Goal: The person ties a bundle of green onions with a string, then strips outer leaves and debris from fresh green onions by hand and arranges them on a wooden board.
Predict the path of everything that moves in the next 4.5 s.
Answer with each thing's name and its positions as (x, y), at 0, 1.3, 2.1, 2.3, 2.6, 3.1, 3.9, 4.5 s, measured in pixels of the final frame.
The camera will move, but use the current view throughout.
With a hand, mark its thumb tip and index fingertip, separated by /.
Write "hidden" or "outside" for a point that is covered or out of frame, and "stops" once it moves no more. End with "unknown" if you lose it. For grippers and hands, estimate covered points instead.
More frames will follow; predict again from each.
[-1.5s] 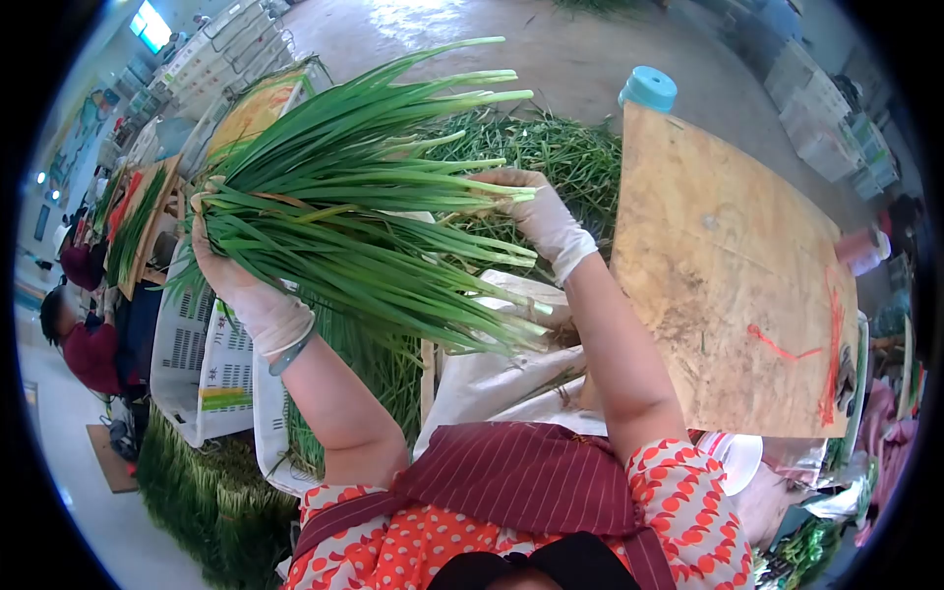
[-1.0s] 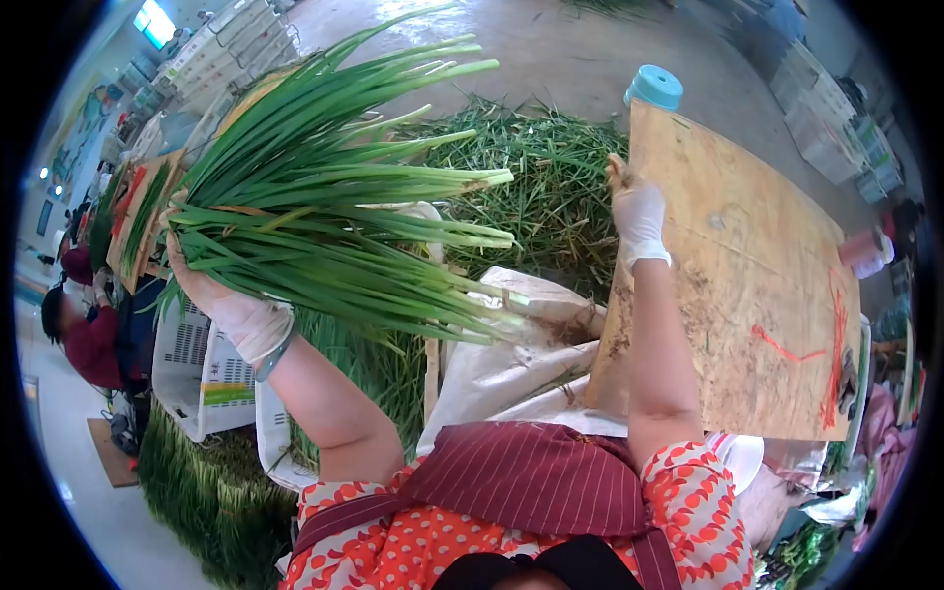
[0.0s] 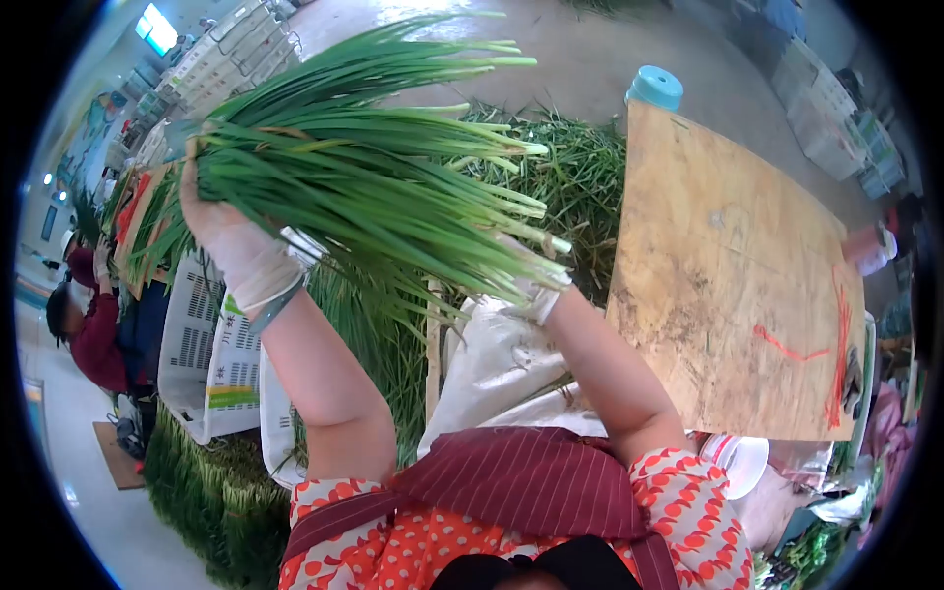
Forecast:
large bunch of green onions: (351, 170) (510, 171) (425, 191) (405, 198) (407, 207) (410, 196) (416, 220) (375, 232)
left hand: (190, 163)/(203, 132) outside (281, 206)/(283, 191) (278, 226)/(280, 212) (278, 240)/(281, 223) (280, 233)/(288, 219) (279, 260)/(281, 231) (251, 280)/(248, 255)
right hand: (474, 256)/(456, 233) (488, 147)/(478, 114) (570, 228)/(567, 205) (502, 241)/(504, 211) (484, 235)/(496, 206) (429, 249)/(429, 236) (544, 280)/(534, 285) (457, 234)/(454, 238)

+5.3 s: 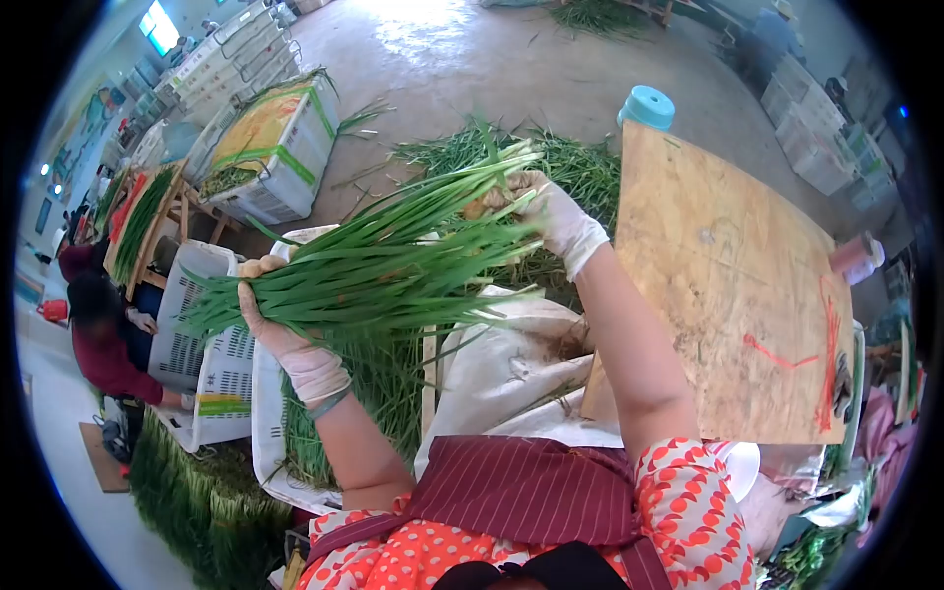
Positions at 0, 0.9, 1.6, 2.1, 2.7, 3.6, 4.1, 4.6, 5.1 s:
large bunch of green onions: (376, 265) (367, 272) (363, 264) (347, 277) (339, 281) (367, 287) (358, 283) (354, 288) (360, 276)
left hand: (244, 293)/(247, 271) (251, 282)/(257, 259) (251, 279)/(255, 257) (234, 299)/(240, 277) (248, 291)/(253, 266) (263, 286)/(270, 265) (238, 294)/(238, 278) (242, 288)/(248, 269) (234, 289)/(239, 274)
right hand: (489, 197)/(479, 189) (659, 170)/(651, 150) (490, 223)/(506, 204) (538, 314)/(524, 318) (374, 237)/(391, 227) (454, 130)/(444, 119) (452, 265)/(447, 239) (410, 308)/(411, 298) (443, 344)/(436, 330)

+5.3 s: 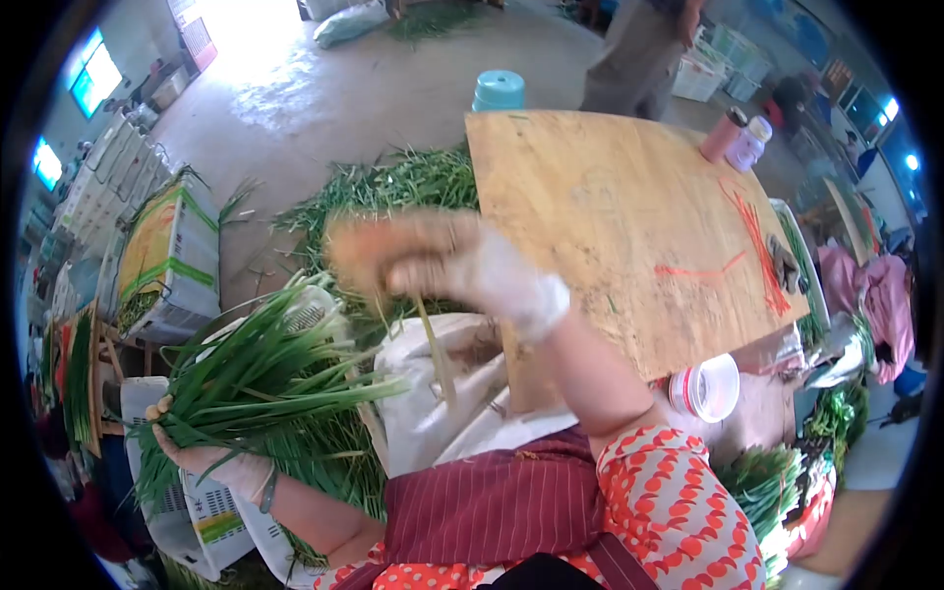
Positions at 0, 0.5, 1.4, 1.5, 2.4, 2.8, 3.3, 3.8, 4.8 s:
large bunch of green onions: (254, 381) (253, 388) (303, 113) (317, 92) (273, 117) (246, 145) (222, 173) (241, 165) (281, 231)
left hand: (163, 429)/(158, 414) (159, 434)/(153, 414) (120, 108)/(139, 70) (133, 73)/(159, 35) (108, 105)/(125, 70) (96, 142)/(115, 104) (78, 179)/(91, 143) (102, 164)/(130, 133) (135, 161)/(153, 141)
right hand: (392, 291)/(357, 232) (568, 291)/(587, 259) (415, 289)/(396, 254) (379, 283)/(373, 240) (470, 335)/(455, 344) (504, 209)/(471, 187) (524, 206)/(516, 201) (397, 202)/(390, 212) (494, 105)/(475, 118)

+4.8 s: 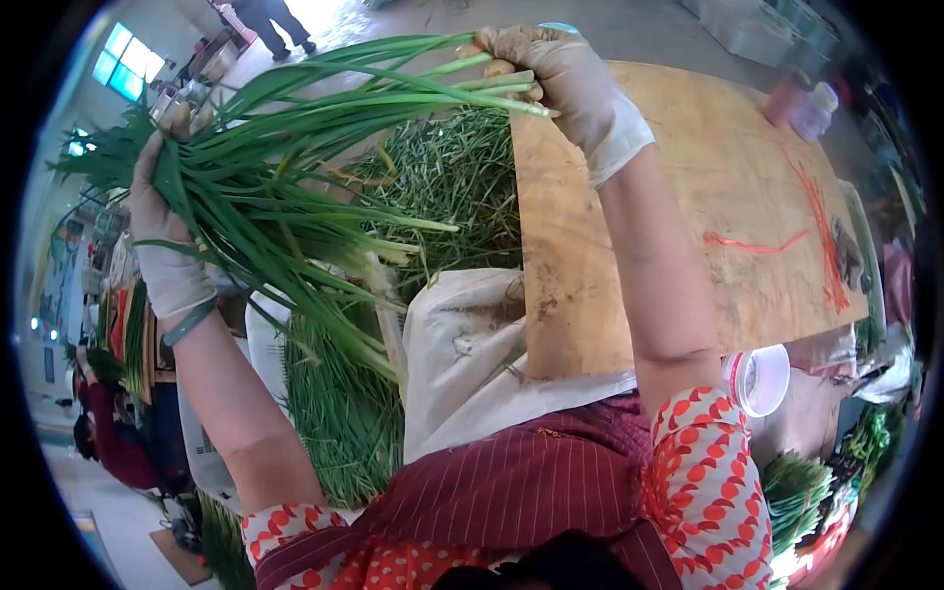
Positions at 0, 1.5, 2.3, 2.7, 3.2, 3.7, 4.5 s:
large bunch of green onions: (280, 184) (311, 231) (287, 236) (291, 248) (285, 246) (286, 270) (278, 286)
left hand: (154, 142)/(169, 122) (184, 207)/(192, 185) (180, 220)/(186, 199) (169, 256)/(174, 247) (162, 257)/(161, 245) (173, 261)/(178, 252) (173, 279)/(171, 262)
right hand: (485, 40)/(471, 56) (527, 179)/(506, 191) (430, 177)/(418, 179) (435, 307)/(424, 295) (385, 300)/(378, 274) (341, 51)/(321, 49) (263, 49)/(276, 34)

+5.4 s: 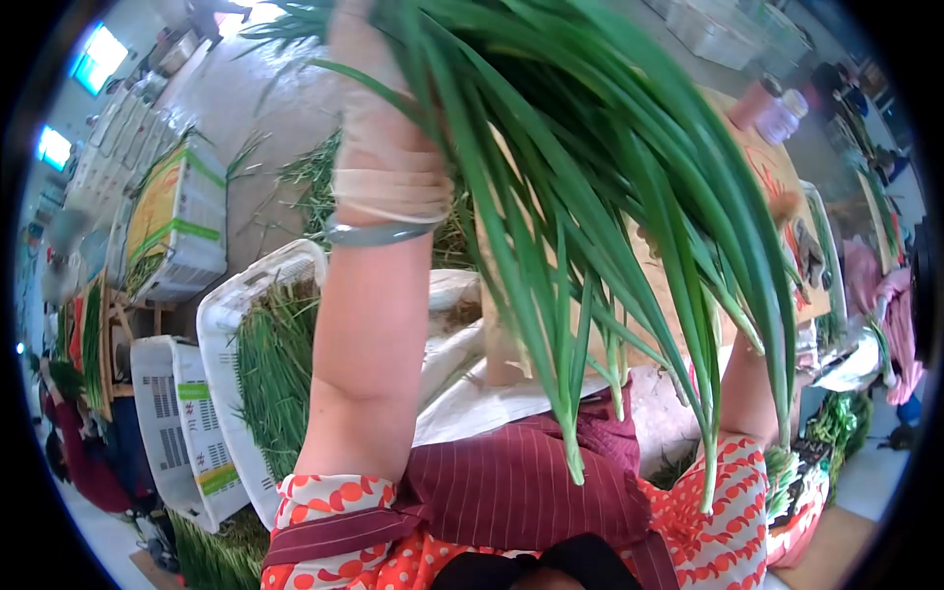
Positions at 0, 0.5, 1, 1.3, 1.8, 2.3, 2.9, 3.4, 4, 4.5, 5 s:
large bunch of green onions: (590, 155) (530, 208) (562, 201) (554, 198) (554, 217) (543, 219) (550, 208) (536, 210) (531, 240) (553, 223) (573, 214)
left hand: outside (486, 110)/(501, 110) (522, 100)/(497, 99) (534, 275)/(523, 254) (544, 285)/(534, 259) (532, 281)/(523, 258) (518, 282)/(510, 253) (510, 276)/(516, 265) (492, 282)/(513, 275) (486, 278)/(506, 276) (506, 276)/(513, 276)
right hand: (752, 195)/(685, 185) (649, 229)/(668, 185) (614, 249)/(637, 207) (607, 245)/(630, 222) (613, 263)/(619, 246) (547, 173)/(545, 168) (567, 29)/(562, 26) (543, 148)/(545, 142) (518, 187)/(511, 124) (558, 316)/(571, 309) (546, 315)/(554, 312)

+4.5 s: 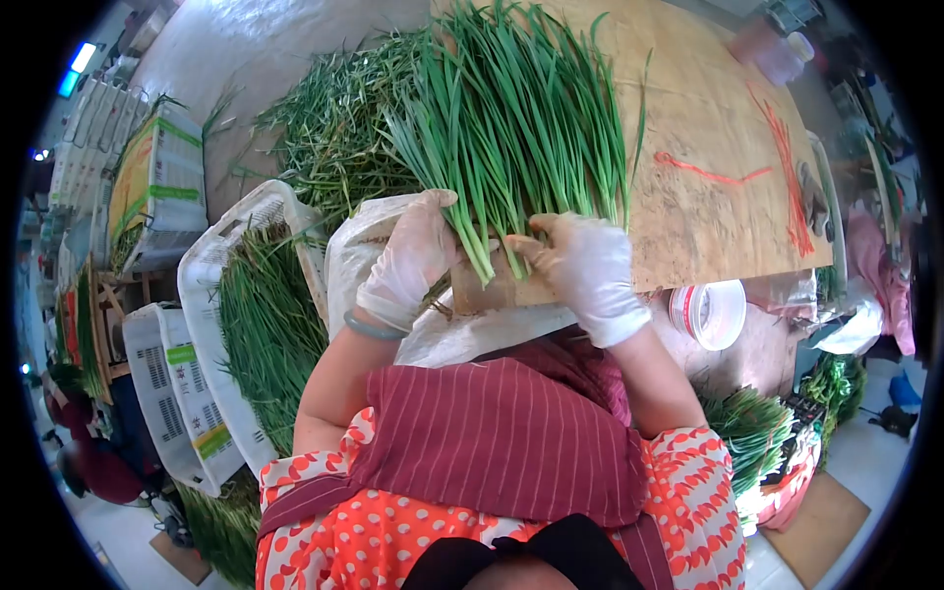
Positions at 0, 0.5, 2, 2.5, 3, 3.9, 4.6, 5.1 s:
large bunch of green onions: (524, 133) (562, 121) stops
small bunch of green onions: hidden (451, 170) (451, 180) (452, 179) (449, 175) (440, 177) (308, 142) (398, 154)
left hand: (445, 193)/(470, 191) (467, 188)/(476, 189) (468, 199)/(482, 185) (468, 198)/(484, 182) (472, 200)/(481, 189) (451, 198)/(464, 191) (320, 151)/(338, 120) (422, 173)/(427, 157)
right hand: (527, 231)/(543, 225) (510, 228)/(519, 225) (525, 248)/(534, 247) (509, 297)/(509, 302) (508, 248)/(520, 244) (486, 203)/(500, 204) (544, 219)/(544, 213) (500, 138)/(497, 118)

